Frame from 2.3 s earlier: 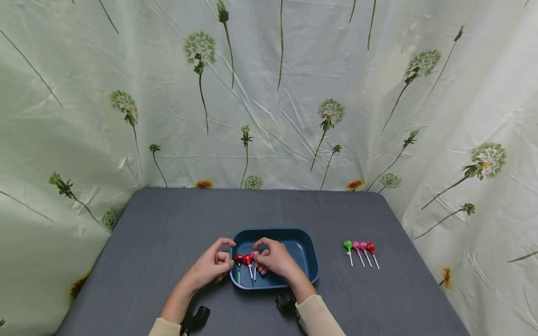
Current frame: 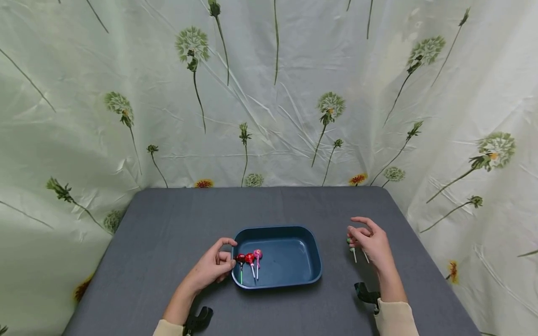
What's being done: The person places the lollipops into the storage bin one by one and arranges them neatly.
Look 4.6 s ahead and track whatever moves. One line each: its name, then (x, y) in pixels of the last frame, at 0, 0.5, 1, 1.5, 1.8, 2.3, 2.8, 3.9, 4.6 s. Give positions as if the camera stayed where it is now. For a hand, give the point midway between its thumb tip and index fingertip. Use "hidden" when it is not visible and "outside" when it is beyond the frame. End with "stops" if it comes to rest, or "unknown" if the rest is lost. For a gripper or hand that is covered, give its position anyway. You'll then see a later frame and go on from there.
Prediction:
green lollipop: (351, 246) (351, 246) (351, 246) (351, 243) (351, 244) (350, 246) (349, 248) (335, 236) (295, 238)
right hand: (348, 224) (353, 228) (354, 235) (350, 241) (350, 241) (348, 245) (347, 246) (334, 232) (293, 233)

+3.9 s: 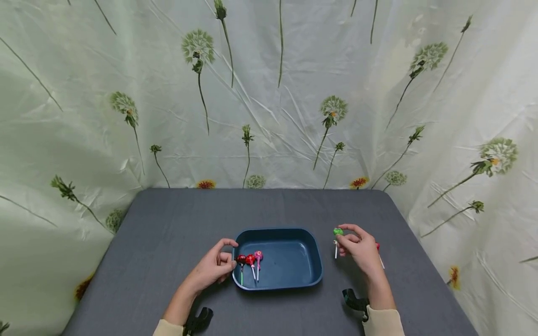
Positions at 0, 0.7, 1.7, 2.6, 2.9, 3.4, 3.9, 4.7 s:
green lollipop: (337, 238) (297, 240) (279, 248) (270, 255) (268, 257) (266, 262) stops
right hand: (336, 234) (295, 235) (275, 244) (266, 251) (265, 253) (264, 257) (264, 257) (272, 242)

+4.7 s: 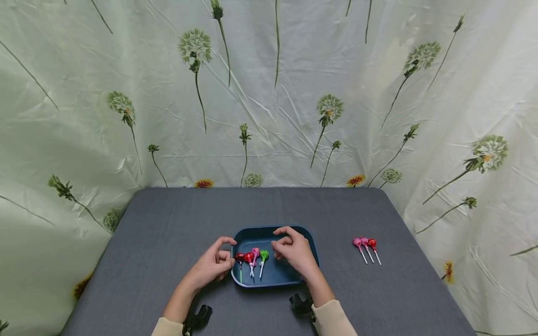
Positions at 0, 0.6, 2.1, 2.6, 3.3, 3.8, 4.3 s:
right hand: (270, 240) (290, 227) (361, 227) (362, 236) (356, 241) (350, 244) (351, 243)

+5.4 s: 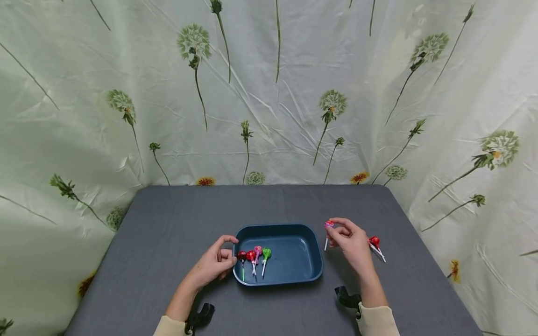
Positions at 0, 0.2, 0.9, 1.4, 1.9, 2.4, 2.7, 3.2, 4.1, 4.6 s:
pink lollipop: (328, 231) (323, 230) (306, 229) (294, 232) (284, 241) (279, 247) (277, 250) (275, 254) (274, 258) (271, 257)
right hand: (327, 226) (321, 225) (304, 224) (291, 229) (280, 236) (275, 244) (273, 247) (271, 251) stops

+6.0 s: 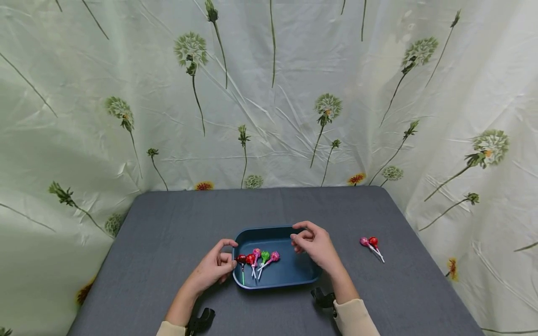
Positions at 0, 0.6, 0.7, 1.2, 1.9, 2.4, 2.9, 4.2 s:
right hand: (290, 234) (318, 225) (323, 223) (352, 223) (368, 229) (371, 231) (367, 237) (354, 238)

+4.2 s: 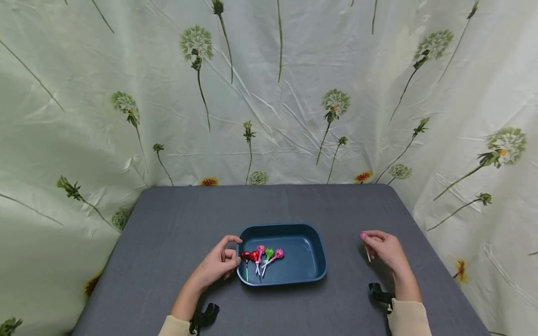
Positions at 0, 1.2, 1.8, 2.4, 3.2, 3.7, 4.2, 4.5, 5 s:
pink lollipop: (365, 241) (290, 254) stops
right hand: (359, 237) (286, 252) (285, 254) (285, 255) (286, 243) (328, 223) (368, 220) (383, 224) (387, 233)

